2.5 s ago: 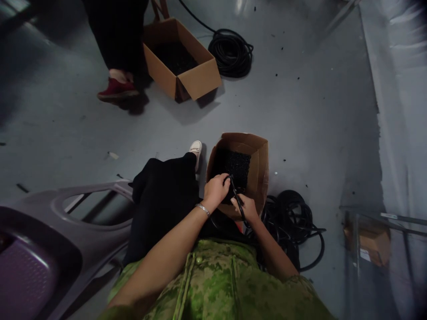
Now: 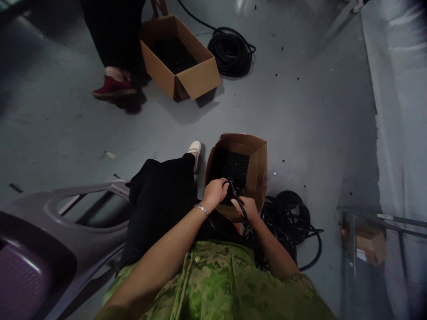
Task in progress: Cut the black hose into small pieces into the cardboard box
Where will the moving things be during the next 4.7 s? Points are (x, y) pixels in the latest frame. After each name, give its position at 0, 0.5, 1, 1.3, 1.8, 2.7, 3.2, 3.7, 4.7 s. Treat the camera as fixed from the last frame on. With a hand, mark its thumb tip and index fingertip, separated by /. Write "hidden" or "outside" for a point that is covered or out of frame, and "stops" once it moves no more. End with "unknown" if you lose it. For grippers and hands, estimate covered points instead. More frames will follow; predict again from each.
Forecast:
right hand: (231, 199)/(237, 209) (229, 201)/(235, 212) (229, 199)/(230, 208) (229, 202)/(229, 205) (228, 200)/(229, 205) (228, 202)/(233, 210) (228, 202)/(233, 210) (226, 196)/(227, 198) (228, 202)/(233, 213)

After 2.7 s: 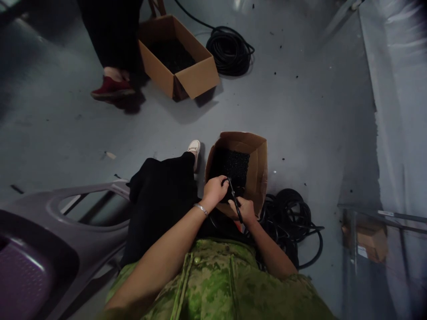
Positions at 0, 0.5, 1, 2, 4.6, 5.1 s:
black hose: (225, 181) (224, 181) (223, 181) (226, 183) (233, 199) (217, 188)
black-handled scissors: (236, 198) (235, 198) (234, 195) (236, 200) (244, 210) (241, 216)
left hand: (227, 181)/(228, 179) (224, 180)/(225, 182) (224, 180)/(226, 182) (226, 183)/(227, 184) (234, 198)/(235, 192) (217, 190)/(219, 186)
right hand: (229, 200)/(234, 208) (228, 200)/(233, 208) (227, 194)/(227, 196) (229, 200)/(234, 210) (236, 208)/(236, 208) (237, 226)/(238, 224)

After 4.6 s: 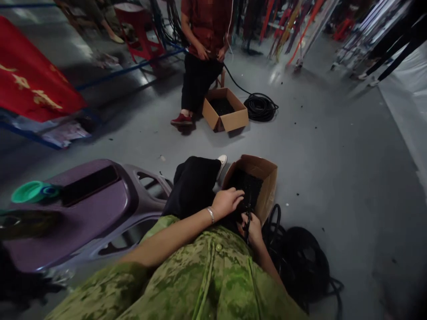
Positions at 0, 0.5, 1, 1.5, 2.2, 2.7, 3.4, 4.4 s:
black hose: (242, 199) (230, 190) (234, 189) (226, 196) (239, 188) (237, 196) (239, 191) (239, 193)
black-handled scissors: (248, 219) (245, 228) (246, 237) (238, 226) (254, 228) (266, 230) (248, 216) (245, 213)
left hand: (242, 197)/(243, 195) (231, 191)/(232, 190) (236, 190)/(234, 190) (234, 187)/(230, 188) (243, 186)/(243, 188) (241, 186)/(239, 193) (242, 187)/(240, 195) (242, 191)/(239, 197)
right hand: (242, 213)/(242, 216) (240, 235)/(241, 236) (239, 239)/(241, 240) (231, 231)/(235, 231) unknown

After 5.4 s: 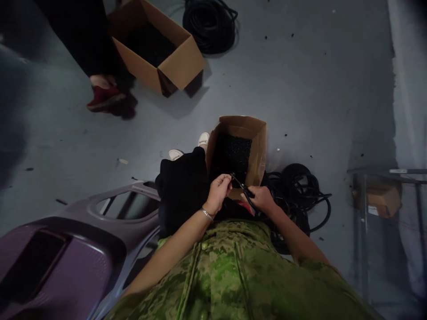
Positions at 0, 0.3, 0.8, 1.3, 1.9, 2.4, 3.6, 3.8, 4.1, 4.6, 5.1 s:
right hand: (242, 194)/(248, 198) (241, 194)/(247, 196) (239, 191)/(240, 191) (239, 190)/(241, 191) (240, 193)/(250, 198) (241, 193)/(251, 199) (243, 192)/(252, 197) (242, 190)/(249, 197) (240, 192)/(241, 193) stops

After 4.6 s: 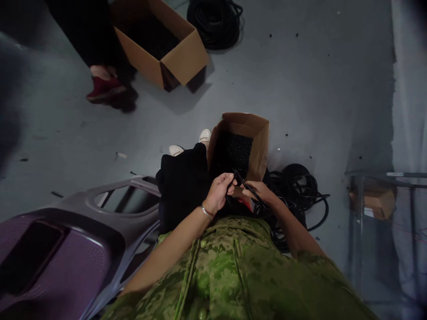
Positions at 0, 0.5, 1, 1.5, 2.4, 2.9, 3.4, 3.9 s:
right hand: (241, 191)/(240, 189) (242, 192)/(241, 190) (244, 191)/(241, 191) (243, 190)/(241, 190) (239, 192)/(247, 198) (239, 190)/(242, 192) (240, 191)/(249, 198) (239, 187)/(245, 197)

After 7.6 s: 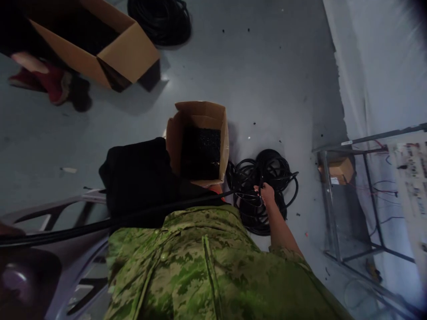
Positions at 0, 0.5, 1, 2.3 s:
black hose: (180, 204) (178, 208) (185, 211) (178, 103)
black-handled scissors: (260, 189) (242, 182) (246, 179) hidden
right hand: (255, 187)/(257, 189) (239, 180)/(242, 181) (239, 175)/(243, 176) unknown

